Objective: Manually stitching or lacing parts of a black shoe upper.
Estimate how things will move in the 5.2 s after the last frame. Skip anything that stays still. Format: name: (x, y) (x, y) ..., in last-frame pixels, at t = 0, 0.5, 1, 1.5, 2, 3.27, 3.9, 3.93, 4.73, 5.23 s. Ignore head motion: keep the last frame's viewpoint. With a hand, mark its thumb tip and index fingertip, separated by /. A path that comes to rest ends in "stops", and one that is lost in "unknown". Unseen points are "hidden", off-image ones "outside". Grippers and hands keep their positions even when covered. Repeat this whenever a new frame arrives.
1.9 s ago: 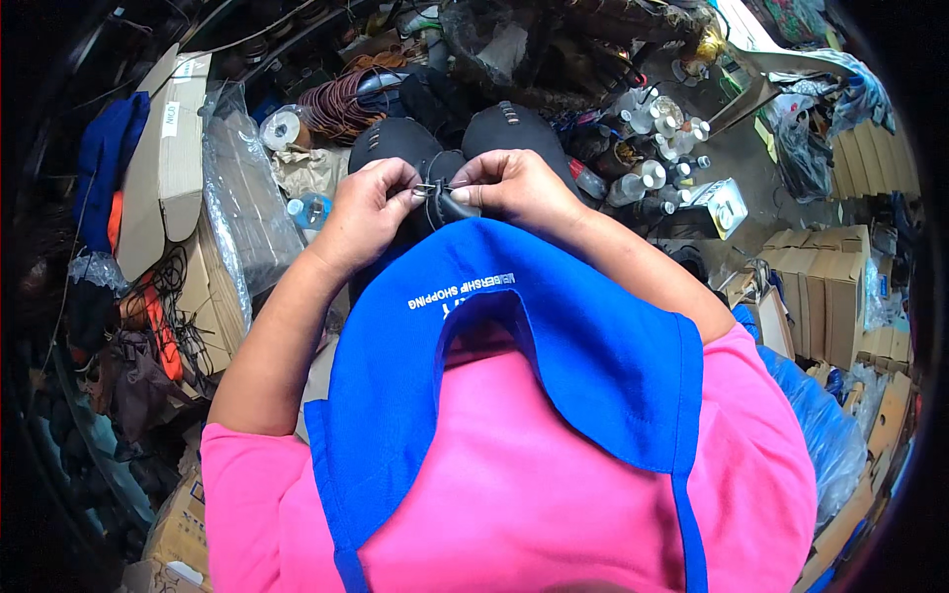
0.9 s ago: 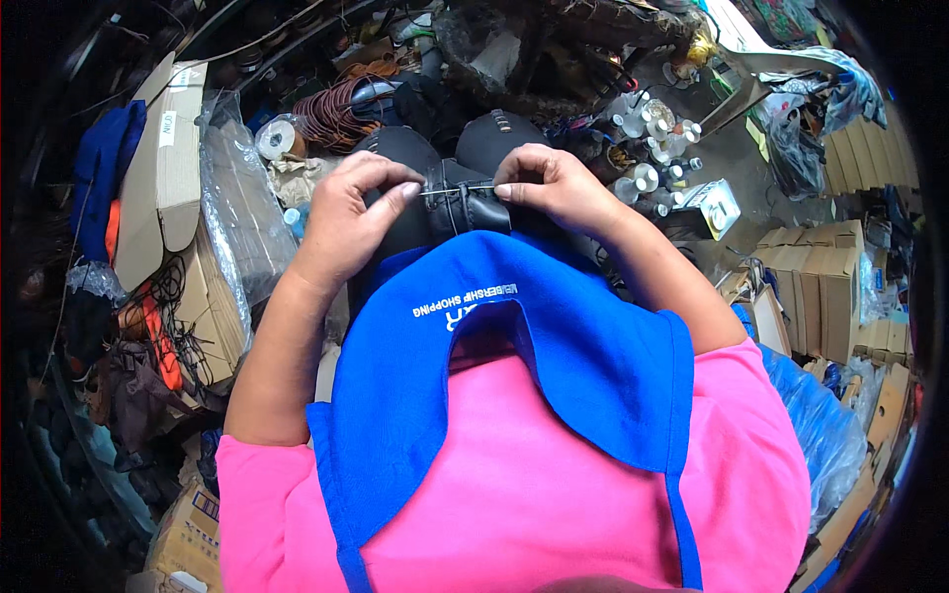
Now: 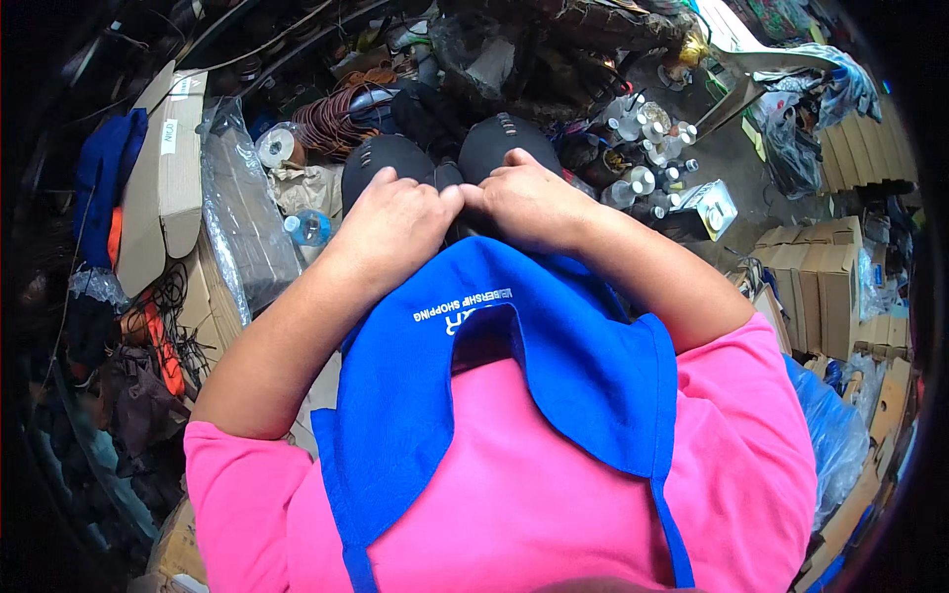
thin black lace: (466, 206) (470, 213) (472, 200) (463, 205) (460, 211) (453, 201) (461, 196) (462, 195) (460, 194) (469, 182)
left hand: (437, 219)/(438, 207) (399, 235)/(406, 221) (435, 139)/(450, 151) (415, 140)/(421, 154) (411, 170)/(414, 178) (432, 170)/(435, 156) (424, 188)/(435, 181) (423, 186)/(433, 181) (444, 160)/(446, 161) (452, 210)/(443, 178)
right hand: (491, 215)/(475, 207) (556, 212)/(541, 206) (528, 118)/(510, 130) (495, 127)/(495, 147) (483, 146)/(483, 161) (477, 197)/(473, 177) (497, 219)/(493, 208) (496, 219)/(494, 208) (482, 184)/(476, 175) (465, 180)/(469, 185)

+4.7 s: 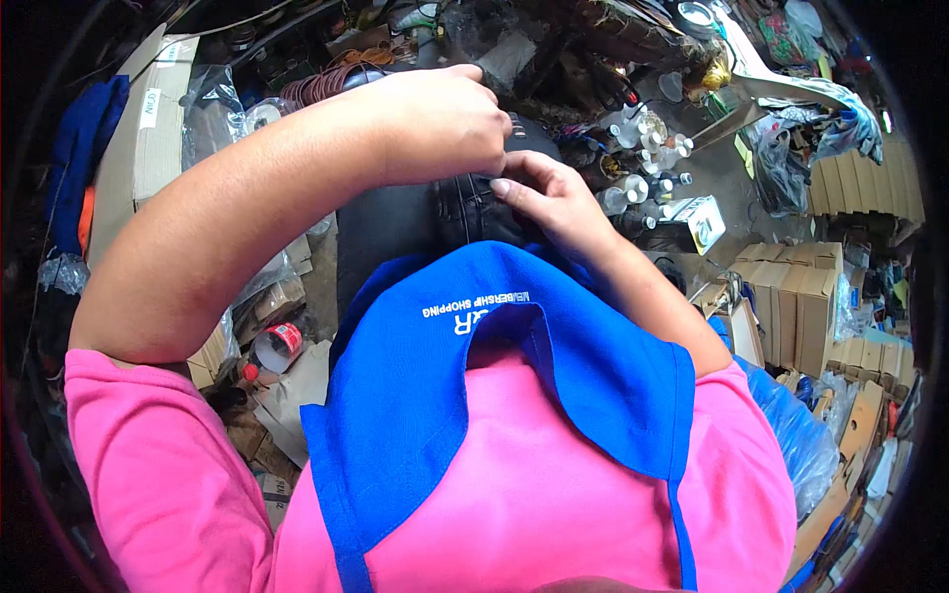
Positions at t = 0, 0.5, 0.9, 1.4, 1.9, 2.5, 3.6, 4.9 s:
black leather shoe upper: (477, 211) (477, 207) (476, 210) (479, 207) (454, 196) (531, 222) (479, 224) (473, 213)
thin black lace: (472, 197) (482, 185) (478, 199) (485, 196) hidden hidden (463, 232) (451, 217)
left hand: (459, 159)/(460, 159) (464, 215)/(459, 180) (463, 259)/(459, 240) (467, 261)/(460, 242) (464, 255)/(456, 236) (495, 222)/(527, 202) (431, 208)/(441, 199) (416, 202)/(426, 190)
right hand: (496, 188)/(488, 177) (478, 182)/(480, 187) (485, 175)/(486, 181) (489, 172)/(495, 178) (477, 204)/(474, 188) (508, 196)/(496, 175) (515, 220)/(521, 207) (509, 230)/(492, 204)

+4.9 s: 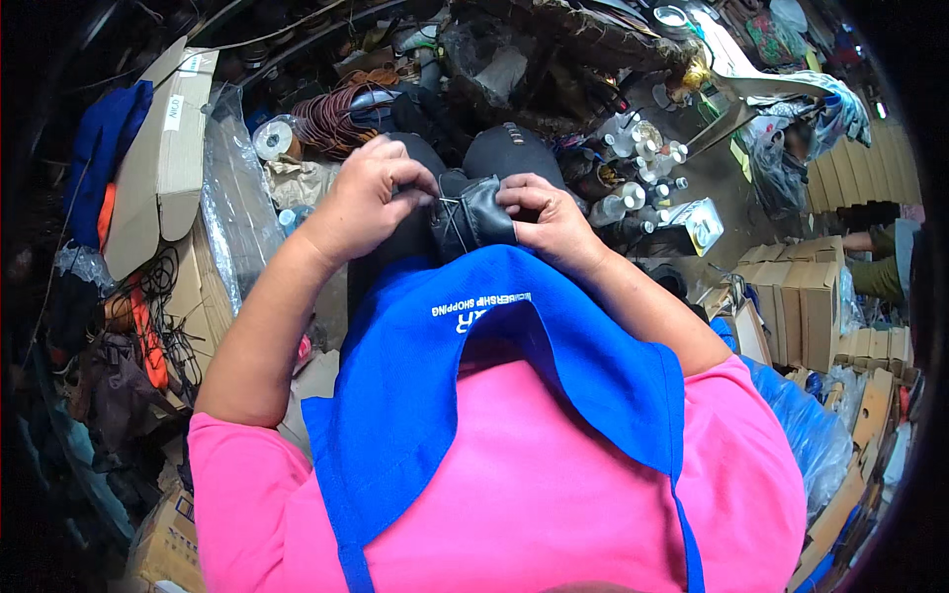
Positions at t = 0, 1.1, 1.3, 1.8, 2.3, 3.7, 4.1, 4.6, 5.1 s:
black leather shoe upper: (473, 213) (460, 218) (459, 218) (464, 218) (468, 216) (471, 212) (474, 212) (518, 189) (523, 191)
thin black lace: (452, 213) (439, 210) (437, 209) (442, 215) (450, 211) (453, 209) (453, 205) (495, 201) (533, 200)
left hand: (420, 200)/(429, 189) (405, 195)/(417, 187) (404, 190)/(415, 183) (415, 221)/(421, 216) (423, 198)/(430, 189) (423, 197)/(432, 187) (409, 192)/(423, 176) (480, 167)/(500, 148) (525, 189)/(514, 180)
right hand: (507, 228)/(491, 205) (496, 230)/(487, 212) (493, 233)/(485, 215) (487, 228)/(484, 215) (488, 227)/(483, 205) (507, 223)/(498, 196) (511, 225)/(505, 206) (534, 176)/(527, 154) (533, 167)/(521, 157)

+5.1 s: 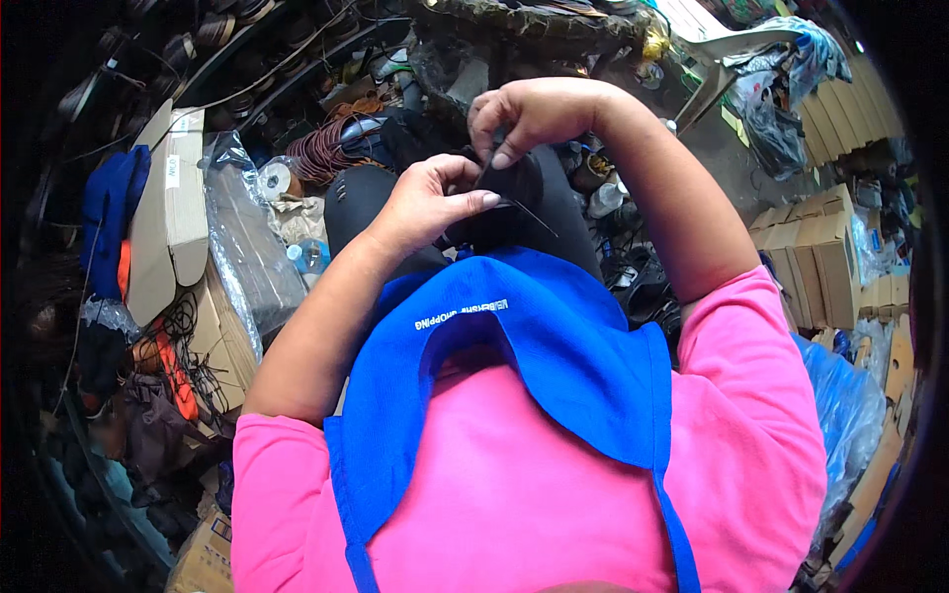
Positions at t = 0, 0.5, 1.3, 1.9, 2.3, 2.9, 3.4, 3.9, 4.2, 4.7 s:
black leather shoe upper: (497, 196) (479, 186) (483, 182) stops
thin black lace: (509, 202) (492, 215) (480, 211) (483, 210) (482, 207) (490, 211) (495, 204) stops
left hand: (495, 193)/(486, 187) (461, 194)/(464, 188) (465, 193)/(476, 187) (468, 222)/(470, 200) (469, 221)/(471, 195) (473, 214)/(475, 187) (479, 211)/(476, 190) (481, 212)/(475, 189) (481, 216)/(482, 190) (474, 212)/(472, 188)
right hand: (502, 170)/(490, 163) (509, 237)/(508, 216) (537, 214)/(501, 202) (537, 205)/(503, 198) (524, 212)/(504, 200) (518, 231)/(517, 219) (526, 213)/(519, 199) (531, 210)/(520, 201) (528, 203)/(516, 197) (528, 211)/(517, 197)

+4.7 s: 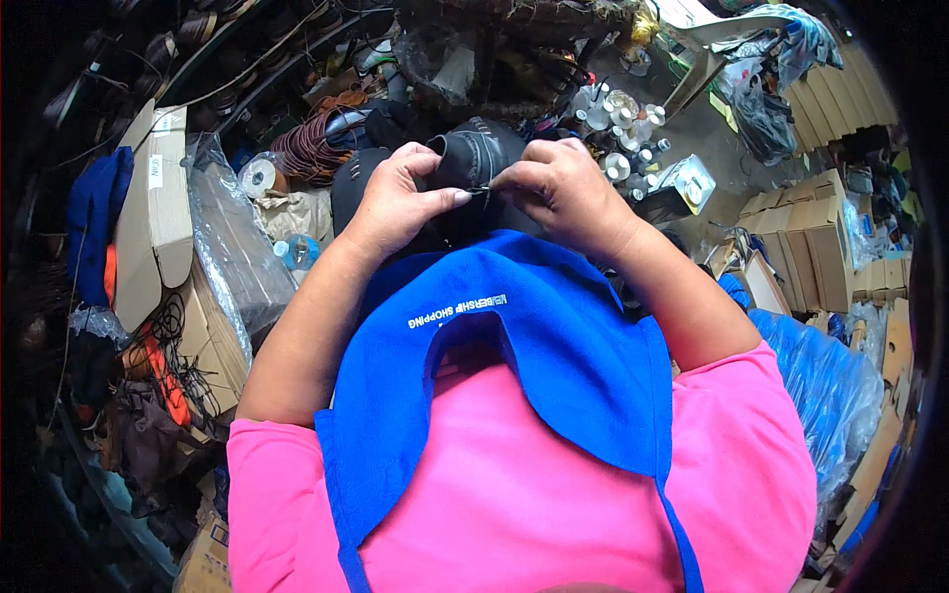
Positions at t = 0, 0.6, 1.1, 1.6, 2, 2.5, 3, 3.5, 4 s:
black leather shoe upper: (470, 163) (436, 154) (437, 152) (436, 151) (437, 152) (435, 150) (434, 149) (432, 152) (422, 152)
thin black lace: (482, 190) (459, 165) (458, 173) (452, 174) (453, 174) (451, 174) (450, 171) (448, 176) (439, 180)
left hand: (462, 199)/(459, 175) (435, 174)/(432, 151) (439, 171)/(439, 158) (431, 166)/(431, 156) (428, 170)/(431, 157) (426, 171)/(430, 157) (426, 170)/(429, 159) (419, 182)/(424, 173) (416, 162)/(420, 156)
right hand: (518, 196)/(506, 183) (498, 126)/(498, 135) (473, 185)/(485, 190) (466, 189)/(491, 196) (470, 183)/(488, 195) (465, 181)/(472, 178) (480, 166)/(473, 160) (472, 182)/(471, 168) (464, 191)/(469, 182)

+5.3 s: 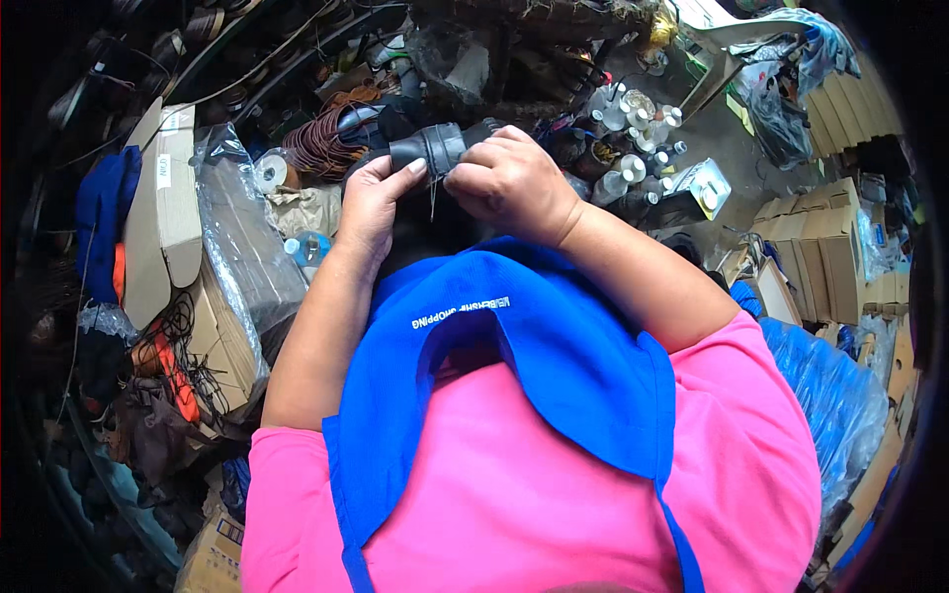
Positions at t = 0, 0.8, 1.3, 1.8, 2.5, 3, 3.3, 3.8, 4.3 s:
thin black lace: (433, 187) (443, 188) (444, 176) (447, 176) (470, 170) (459, 164) (463, 172) (445, 177) (435, 181)
left hand: (422, 163)/(426, 156) (423, 166)/(426, 161) (413, 173)/(412, 161) (431, 202)/(400, 201) (409, 188)/(395, 173) (422, 180)/(421, 165) (394, 186)/(386, 187) (431, 209)/(409, 207) (405, 225)/(403, 222)
right hand: (459, 196)/(454, 188) (444, 199)/(446, 220) (467, 185)/(466, 175) (468, 172)/(471, 158) (532, 170)/(537, 162) (507, 132)/(505, 129) (514, 141)/(509, 113) (493, 165)/(490, 148) (474, 180)/(466, 161)

